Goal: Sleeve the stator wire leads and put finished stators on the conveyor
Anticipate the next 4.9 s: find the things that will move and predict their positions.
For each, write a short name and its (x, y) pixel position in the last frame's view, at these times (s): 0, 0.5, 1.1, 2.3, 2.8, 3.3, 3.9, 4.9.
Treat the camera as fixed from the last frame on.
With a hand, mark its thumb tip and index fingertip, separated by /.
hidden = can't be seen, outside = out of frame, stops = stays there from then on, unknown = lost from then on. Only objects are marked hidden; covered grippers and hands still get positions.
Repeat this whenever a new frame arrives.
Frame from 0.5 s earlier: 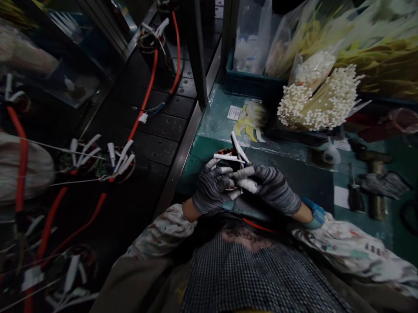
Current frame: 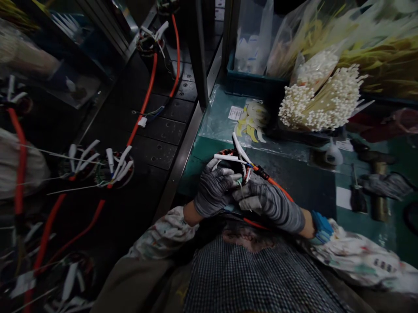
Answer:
white cable tie: (244, 177) (245, 188) hidden hidden hidden hidden hidden hidden
left hand: (241, 187)/(241, 181) (220, 183)/(231, 181) (227, 191)/(223, 184) (234, 187)/(228, 180) (231, 190)/(229, 181) (230, 188)/(226, 183) (231, 188)/(226, 180) (227, 179)/(224, 170)
right hand: (236, 199)/(233, 200) (237, 164)/(238, 149) (270, 133)/(272, 121) (285, 180)/(287, 181) unknown

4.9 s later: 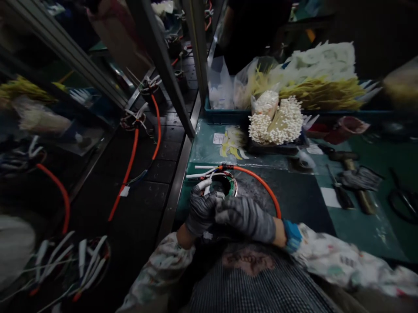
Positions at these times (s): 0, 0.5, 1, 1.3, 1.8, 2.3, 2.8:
stator with orange cable: (221, 189) (213, 188) (217, 181) (222, 196) (232, 206) (237, 199) (241, 188)
small white glue bottle: (305, 160) (296, 177) (287, 196) (249, 222) (248, 224) (265, 215) (269, 201)
white cable tie: hidden (217, 209) (213, 201) (232, 237) (241, 243) (247, 239) (254, 232)

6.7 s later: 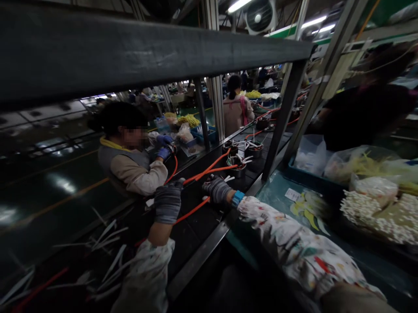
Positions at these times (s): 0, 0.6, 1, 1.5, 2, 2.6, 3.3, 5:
stator with orange cable: (210, 187) (245, 215) (265, 234) (273, 244) (274, 246) (282, 249) (277, 249) (277, 248)
left hand: (177, 187)/(179, 181) (183, 235)/(181, 229) unknown
right hand: (203, 199)/(204, 192) (230, 226)/(233, 217) (264, 248)/(257, 245) (299, 263)/(282, 264) unknown

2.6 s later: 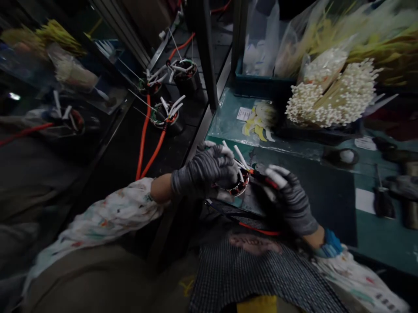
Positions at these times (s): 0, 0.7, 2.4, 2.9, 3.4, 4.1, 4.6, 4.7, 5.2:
curved yellow insulation strip: hidden hidden hidden hidden hidden (240, 125) (228, 124) (237, 159) hidden
left hand: (234, 194)/(234, 178) (257, 166)/(258, 159) (227, 188)/(229, 180) (228, 198)/(229, 193) (206, 150)/(207, 140) (242, 128)/(234, 127) (221, 131)/(224, 116) (227, 169)/(234, 153) (229, 195)/(239, 187)
right hand: (264, 186)/(260, 173) (280, 194)/(283, 169) unknown

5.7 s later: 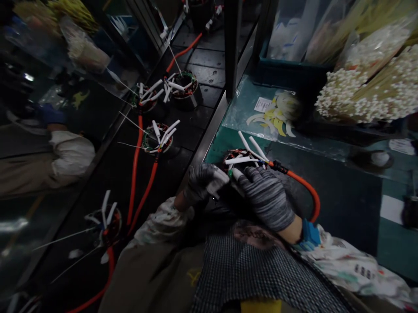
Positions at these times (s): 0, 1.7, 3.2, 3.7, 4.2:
stator with orange cable: (239, 171) (240, 188) (275, 194) (277, 194) (257, 167)
left hand: (225, 178)/(225, 178) (237, 209)/(240, 176) (269, 204)/(281, 180) (265, 203)/(291, 185) (256, 185)/(262, 146)
right hand: (236, 181)/(230, 171) (248, 211)/(235, 208) (278, 200)/(271, 185) unknown

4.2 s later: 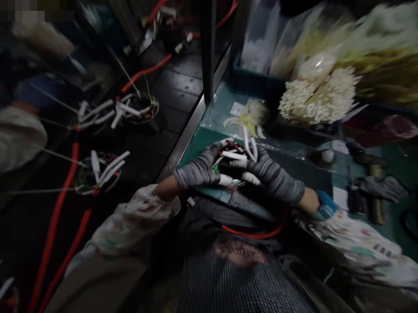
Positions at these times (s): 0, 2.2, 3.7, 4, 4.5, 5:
stator with orange cable: (233, 163) (229, 159) (227, 166) (226, 166) (228, 164) (223, 161)
white cable tie: hidden (243, 191) (235, 176) (239, 178) (236, 173) hidden
left hand: (232, 181)/(236, 142) (234, 181)/(229, 173) (237, 180)/(232, 175) (237, 181)/(230, 176) (236, 180)/(231, 173) (237, 178)/(230, 176)
right hand: (241, 173)/(226, 167) (258, 204)/(248, 203) (238, 184)/(235, 182) (240, 169)/(238, 165) (237, 189)/(233, 185) (226, 155)/(224, 158)

